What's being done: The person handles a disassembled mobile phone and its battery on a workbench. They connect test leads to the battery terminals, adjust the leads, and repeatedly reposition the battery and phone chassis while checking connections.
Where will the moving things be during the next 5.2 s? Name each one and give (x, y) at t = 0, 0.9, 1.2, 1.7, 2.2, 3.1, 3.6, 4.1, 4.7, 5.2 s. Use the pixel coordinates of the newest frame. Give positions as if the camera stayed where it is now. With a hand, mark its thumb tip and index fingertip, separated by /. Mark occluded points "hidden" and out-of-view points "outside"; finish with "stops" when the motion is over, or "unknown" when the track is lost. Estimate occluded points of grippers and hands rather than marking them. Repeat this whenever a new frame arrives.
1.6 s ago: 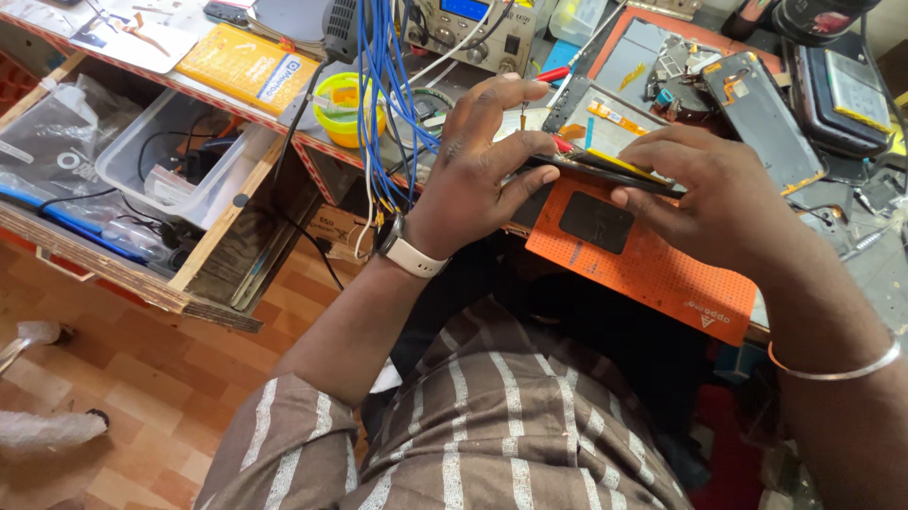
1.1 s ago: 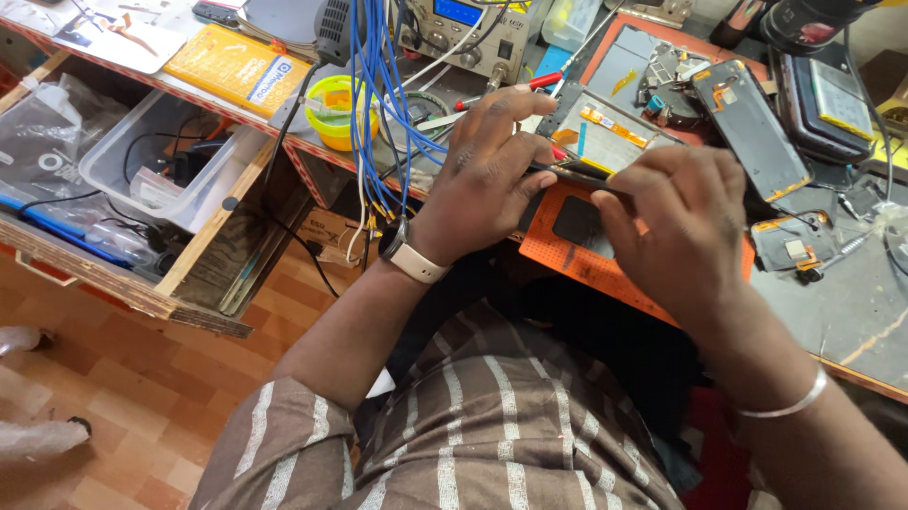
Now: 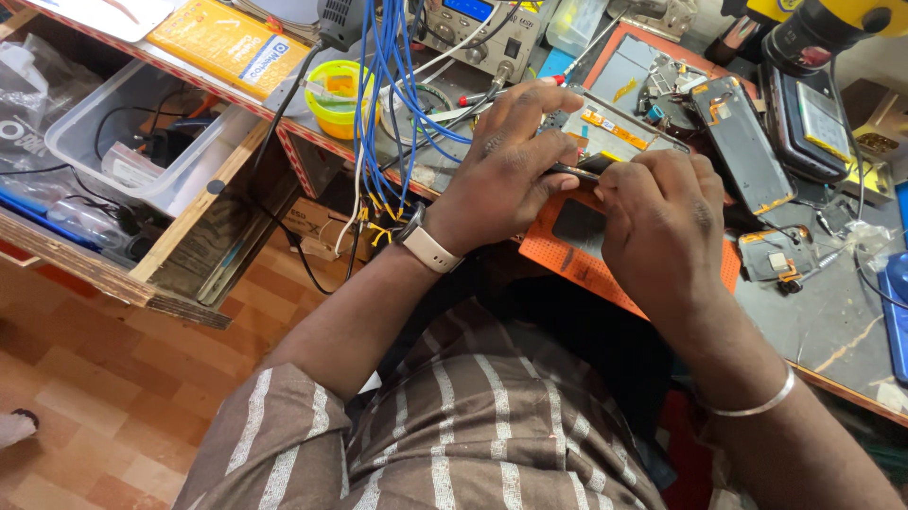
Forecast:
right hand: (609, 188)/(612, 195) (606, 185)/(604, 181) (609, 181)/(614, 172) (610, 175)/(621, 168) (604, 177)/(618, 170) (606, 175)/(622, 169) (606, 174)/(625, 169) (603, 173)/(622, 170) stops

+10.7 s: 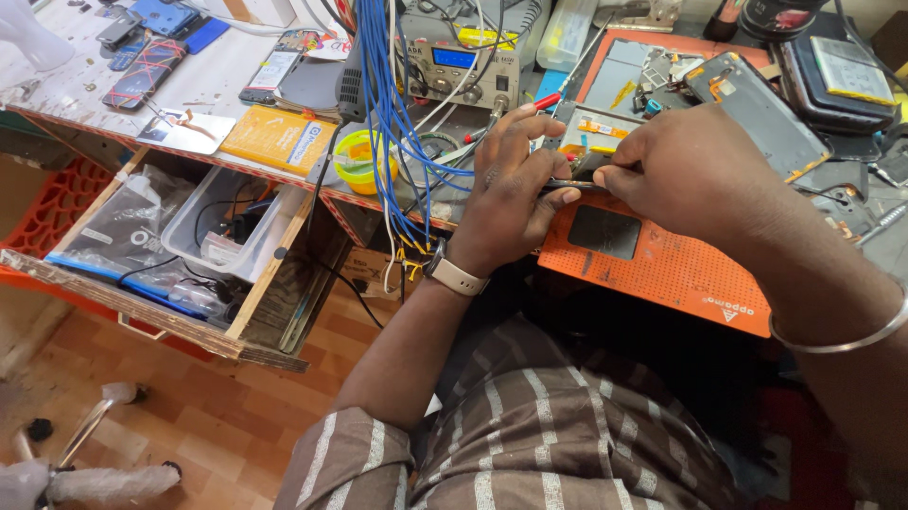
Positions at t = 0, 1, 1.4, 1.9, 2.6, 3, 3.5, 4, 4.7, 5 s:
disassembled phone chassis: (589, 186) (614, 210) (604, 220) (604, 222) stops
white battery with yellow edges: hidden (618, 198) (613, 212) (608, 222) (603, 229) stops
red and black test lead clips: hidden (553, 184) (553, 205) (547, 227) stops
left hand: (580, 197)/(560, 177) (565, 224)/(557, 204) (561, 243)/(558, 227) (559, 252)/(531, 236) (579, 267)/(549, 217) (579, 269)/(555, 218) (585, 266)/(558, 206) (585, 265)/(558, 209) (586, 267)/(558, 202) (585, 268)/(559, 199)
right hand: (606, 180)/(627, 177) (659, 233)/(681, 182) (648, 247)/(660, 196) (635, 260)/(659, 192) (624, 269)/(670, 186) (625, 265)/(670, 187) (631, 264)/(674, 194) (628, 266)/(673, 241) stops

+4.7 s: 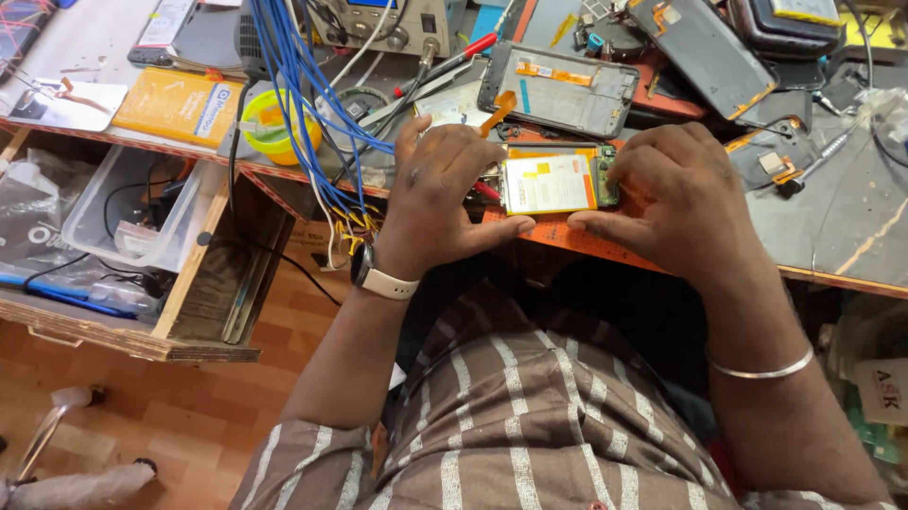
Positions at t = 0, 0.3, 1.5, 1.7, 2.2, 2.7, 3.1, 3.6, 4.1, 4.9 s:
left hand: (533, 225)/(498, 156) (532, 226)/(499, 152) (532, 228)/(507, 139) (533, 228)/(506, 143) (535, 226)/(504, 146) (541, 230)/(502, 160) (542, 233)/(501, 163) (530, 235)/(495, 136) (510, 226)/(482, 118) (512, 223)/(486, 134)
right hand: (577, 225)/(621, 186) (578, 225)/(617, 184) (578, 241)/(581, 152) (580, 234)/(580, 157) (578, 244)/(584, 156) (576, 244)/(583, 156) (577, 241)/(584, 158) (577, 237)/(584, 155) (574, 242)/(580, 160) (571, 236)/(580, 169)

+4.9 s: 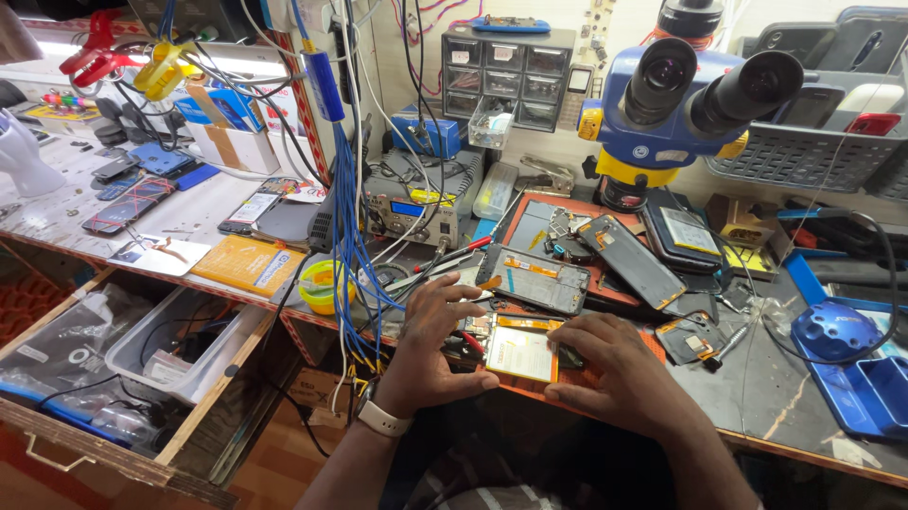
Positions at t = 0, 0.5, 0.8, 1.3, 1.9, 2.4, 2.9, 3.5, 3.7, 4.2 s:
left hand: (501, 383)/(483, 311) (501, 385)/(482, 313) (504, 332)/(486, 273) (551, 189)/(499, 130) (502, 284)/(487, 237) (460, 354)/(467, 326) (468, 361)/(478, 339) (467, 364)/(474, 349) (470, 355)/(476, 343) (469, 354)/(474, 345)

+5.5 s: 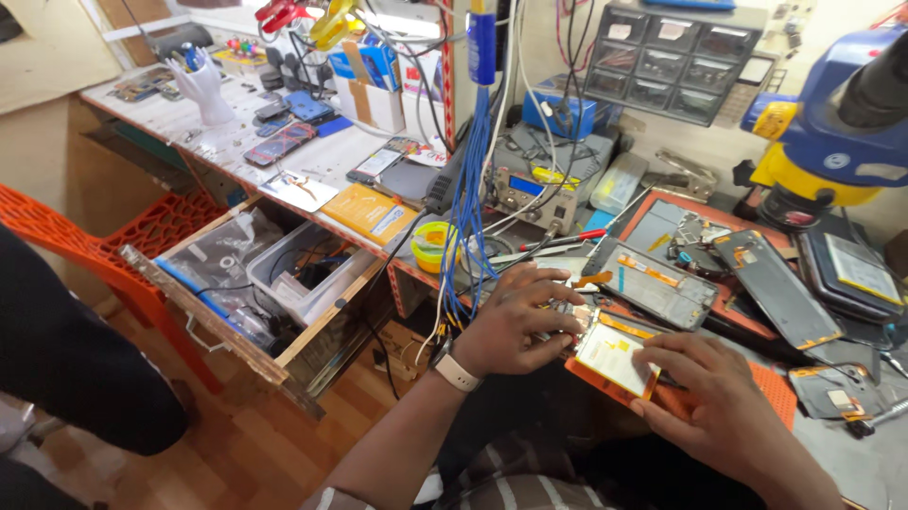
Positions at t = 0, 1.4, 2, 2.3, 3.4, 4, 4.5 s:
disassembled phone chassis: (619, 346) (628, 352) (628, 353) (632, 351) stops
right hand: (642, 408)/(643, 360) (643, 421)/(657, 374) (644, 418)/(669, 350) (787, 447)/(843, 362) (795, 489)/(829, 444) (745, 446)/(769, 416) (748, 498)/(764, 473)

